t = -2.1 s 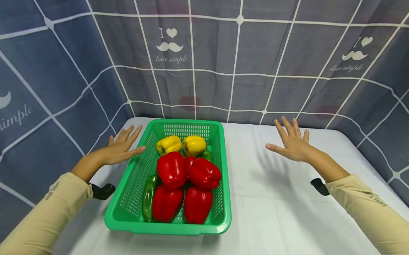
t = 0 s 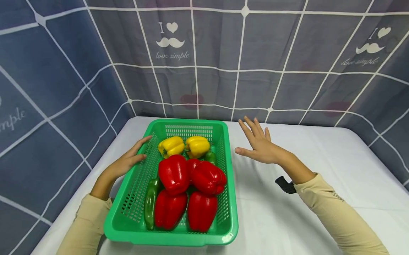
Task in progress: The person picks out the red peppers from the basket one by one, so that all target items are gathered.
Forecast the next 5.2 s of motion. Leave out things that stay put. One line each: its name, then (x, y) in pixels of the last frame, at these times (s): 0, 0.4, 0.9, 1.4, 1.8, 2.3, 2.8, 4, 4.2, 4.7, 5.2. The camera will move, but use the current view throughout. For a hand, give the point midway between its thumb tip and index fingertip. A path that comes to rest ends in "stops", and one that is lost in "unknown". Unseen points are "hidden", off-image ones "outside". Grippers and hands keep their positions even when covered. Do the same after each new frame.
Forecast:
red bell pepper: (209, 178) (209, 178) (209, 178) (209, 178) (209, 178) (209, 178) (209, 178) (211, 170) (213, 165) (222, 152) (230, 144)

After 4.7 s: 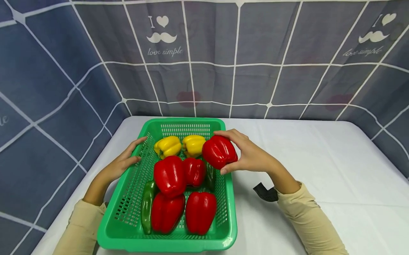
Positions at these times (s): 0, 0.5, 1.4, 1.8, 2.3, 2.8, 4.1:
red bell pepper: (219, 152) (227, 143) (240, 133) (243, 132) (244, 134) (243, 138) (243, 142)
right hand: (216, 154) (224, 145) (237, 133) (240, 132) (241, 133) (241, 137) (241, 141)

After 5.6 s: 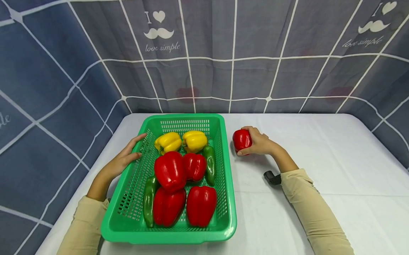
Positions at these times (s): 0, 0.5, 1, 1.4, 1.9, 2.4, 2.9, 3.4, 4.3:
large red bell pepper: (171, 171) (171, 171) (171, 171) (171, 171) (171, 171) (171, 171) (171, 171) (170, 172) (189, 156)
right hand: (240, 141) (239, 137) (234, 132) (218, 133) (193, 146) (177, 163) (170, 170) (169, 170) (189, 154)

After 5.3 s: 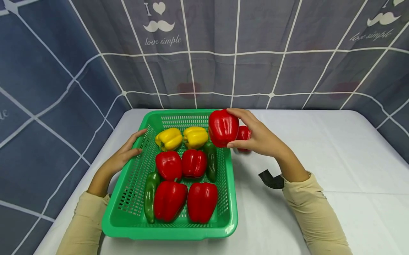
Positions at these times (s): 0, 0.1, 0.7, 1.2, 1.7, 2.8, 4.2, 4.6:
large red bell pepper: (223, 128) (226, 128) (239, 129) (251, 129) (258, 132) (272, 128) (273, 134) (272, 137)
right hand: (226, 129) (229, 128) (242, 129) (253, 133) (261, 133) (274, 128) (274, 132) (272, 136)

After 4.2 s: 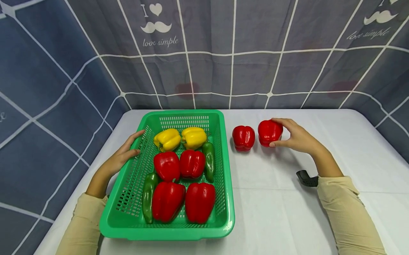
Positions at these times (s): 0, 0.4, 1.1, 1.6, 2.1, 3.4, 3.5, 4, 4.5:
large red bell pepper: (270, 133) (269, 137) (270, 139) (267, 138) (267, 140) stops
right hand: (272, 132) (270, 136) (272, 137) (270, 138) (269, 138) (261, 131) (257, 131) (238, 133) (220, 135)

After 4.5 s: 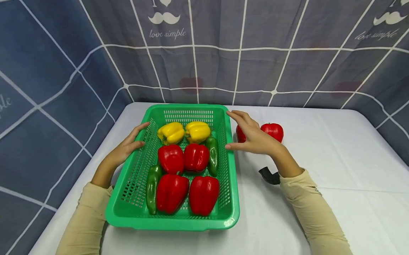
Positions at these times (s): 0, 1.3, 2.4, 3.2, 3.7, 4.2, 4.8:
right hand: (226, 130) (192, 142) (191, 159) (191, 157) stops

